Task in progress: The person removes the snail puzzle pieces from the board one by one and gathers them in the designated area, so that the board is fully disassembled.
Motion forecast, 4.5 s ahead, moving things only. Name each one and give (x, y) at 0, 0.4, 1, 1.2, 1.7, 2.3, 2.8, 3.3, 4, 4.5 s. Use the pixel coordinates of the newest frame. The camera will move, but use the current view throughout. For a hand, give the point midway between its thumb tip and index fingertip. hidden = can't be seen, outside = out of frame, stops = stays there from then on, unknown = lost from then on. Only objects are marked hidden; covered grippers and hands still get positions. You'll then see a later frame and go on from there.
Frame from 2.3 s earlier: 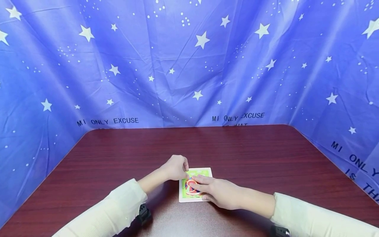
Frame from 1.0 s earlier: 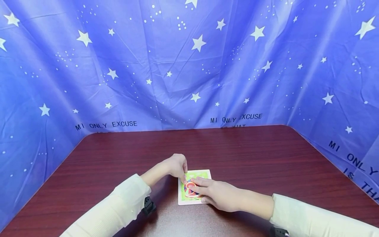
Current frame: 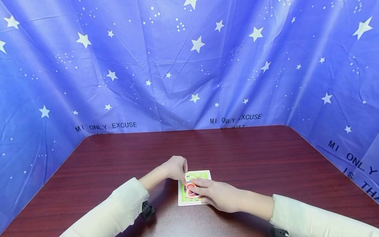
green corner puzzle piece with pink spot: (186, 177) (186, 176) (185, 176) (185, 177) (184, 180) (177, 181) (167, 173) (148, 172) (136, 172) (137, 171)
left hand: (188, 181) (189, 181) (190, 178) (190, 178) (188, 180) (181, 177) (169, 169) (152, 169) (138, 171) (138, 171)

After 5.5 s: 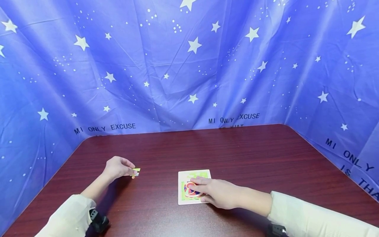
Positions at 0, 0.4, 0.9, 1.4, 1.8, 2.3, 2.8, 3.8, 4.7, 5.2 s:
green edge puzzle piece with two tabs: (194, 175) (194, 175) (194, 175) (194, 175) (194, 175) (194, 175) (194, 175) (193, 175) (180, 172) (165, 172)
left hand: (136, 173) (136, 172) (140, 166) (159, 166) (179, 170) (190, 176) (193, 178) (194, 176) (181, 172) (164, 171)

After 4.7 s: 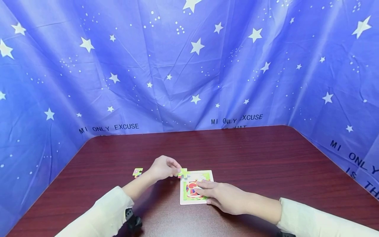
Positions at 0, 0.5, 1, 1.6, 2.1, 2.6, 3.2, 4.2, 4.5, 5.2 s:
green edge puzzle piece with two tabs: (182, 172) (167, 172) (157, 171) (153, 170) (152, 172) (152, 171) hidden (151, 171) stops
left hand: (183, 172) (167, 171) (157, 170) (153, 169) (151, 170) (151, 169) (177, 169) (205, 176) (205, 174) (208, 175)

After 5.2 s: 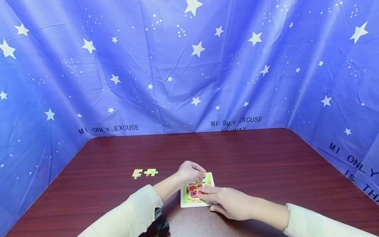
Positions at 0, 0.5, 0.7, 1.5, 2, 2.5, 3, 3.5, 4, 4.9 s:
plain green corner puzzle piece: (207, 178) (204, 176) (198, 174) (174, 172) (169, 172) (168, 173) (168, 174) (169, 174) (168, 173) (167, 172)
left hand: (208, 177) (206, 175) (200, 173) (175, 170) (170, 171) (169, 171) (170, 171) (171, 170) (188, 180) (192, 191)

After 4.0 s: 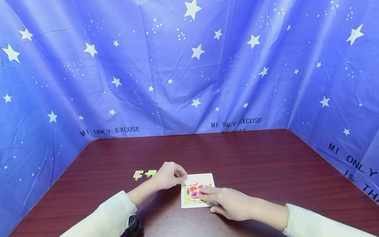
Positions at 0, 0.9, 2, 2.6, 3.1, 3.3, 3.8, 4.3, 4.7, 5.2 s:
left hand: (188, 181) (193, 191) (192, 191) (189, 193) (190, 193) (190, 192) (190, 193) (188, 194) (188, 193) (189, 187)
right hand: (207, 205) (202, 207) (198, 209) (198, 208) stops

